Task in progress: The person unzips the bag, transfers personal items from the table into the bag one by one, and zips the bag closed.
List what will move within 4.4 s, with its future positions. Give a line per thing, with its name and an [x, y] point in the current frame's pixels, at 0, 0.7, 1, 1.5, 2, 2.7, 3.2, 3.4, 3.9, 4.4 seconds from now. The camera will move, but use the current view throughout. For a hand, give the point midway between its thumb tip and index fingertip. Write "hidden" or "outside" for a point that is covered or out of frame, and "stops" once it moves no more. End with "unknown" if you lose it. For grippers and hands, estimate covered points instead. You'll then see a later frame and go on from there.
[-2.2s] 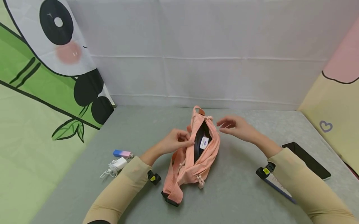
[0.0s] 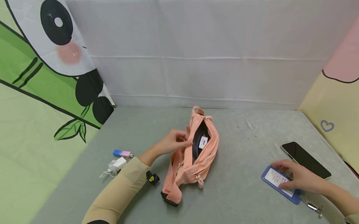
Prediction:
pink waist bag: [195, 154] [194, 154] [194, 153] [197, 153] [201, 149] [201, 149] [197, 152] [195, 154] stops
blue ID card holder: [282, 185] [281, 184] [280, 180] [264, 153] [248, 132] [223, 123] [213, 130] [210, 135] [204, 133] [203, 139]
left hand: [184, 145] [183, 144] [183, 144] [187, 144] [191, 141] [192, 140] [189, 142] [187, 144] stops
right hand: [269, 174] [268, 173] [268, 167] [251, 140] [235, 122] [214, 114] [206, 120] [204, 123] [201, 121] [198, 130]

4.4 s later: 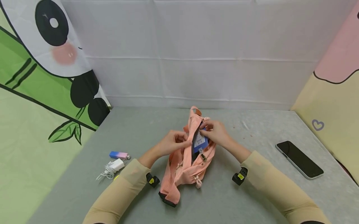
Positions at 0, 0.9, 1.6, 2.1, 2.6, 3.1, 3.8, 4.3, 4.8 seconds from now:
pink waist bag: [192, 156] [197, 149] stops
blue ID card holder: [200, 139] [203, 130] [202, 132] [201, 131] [202, 131] [202, 131] [202, 130] [201, 130] [203, 135]
left hand: [184, 145] [188, 139] stops
right hand: [195, 130] [199, 127] [195, 129] [200, 131] [200, 145] [198, 143] [195, 146] [200, 139] [220, 131]

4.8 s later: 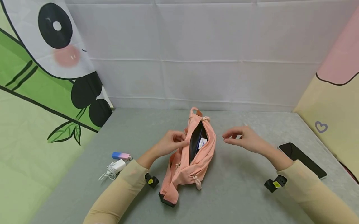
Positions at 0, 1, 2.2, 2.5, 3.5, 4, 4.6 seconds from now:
right hand: [218, 140] [274, 147] [291, 154] [291, 154] [290, 154] [289, 154] [292, 149]

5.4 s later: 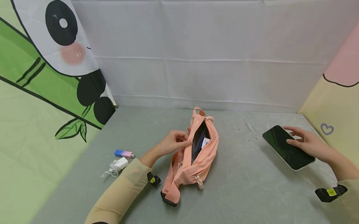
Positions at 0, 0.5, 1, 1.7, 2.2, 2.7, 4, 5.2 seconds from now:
black smartphone: [288, 147] [256, 140] [232, 138] [211, 140] [205, 140] [202, 141] [201, 144] [200, 144]
right hand: [278, 134] [249, 126] [226, 124] [208, 125] [204, 125] [201, 127] [201, 128] [202, 121]

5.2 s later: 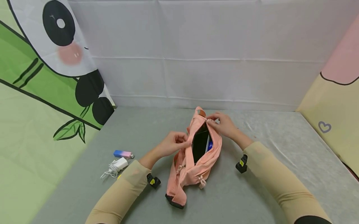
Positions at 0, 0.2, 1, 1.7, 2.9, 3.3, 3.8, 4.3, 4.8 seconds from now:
left hand: [184, 145] [184, 146] [183, 147] [188, 122] [196, 113] stops
right hand: [202, 120] [201, 122] [201, 120] [202, 113] [200, 113] [200, 117] [199, 127] [200, 143] [198, 164]

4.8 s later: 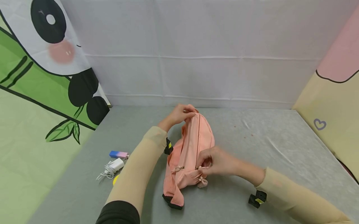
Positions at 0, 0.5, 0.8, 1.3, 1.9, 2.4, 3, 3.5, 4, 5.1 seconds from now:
pink waist bag: [192, 154] [192, 154] [192, 154] [194, 154] [197, 152] [200, 152] [201, 150] [201, 148] [199, 153] [200, 151]
left hand: [191, 114] [191, 114] [190, 113] [178, 126] [182, 161] [188, 169] [186, 160] [189, 152] [187, 158] [192, 140]
right hand: [193, 168] [194, 171] [194, 170] [199, 172] [205, 172] [207, 171] [208, 168] [205, 161] [195, 168] [200, 167]

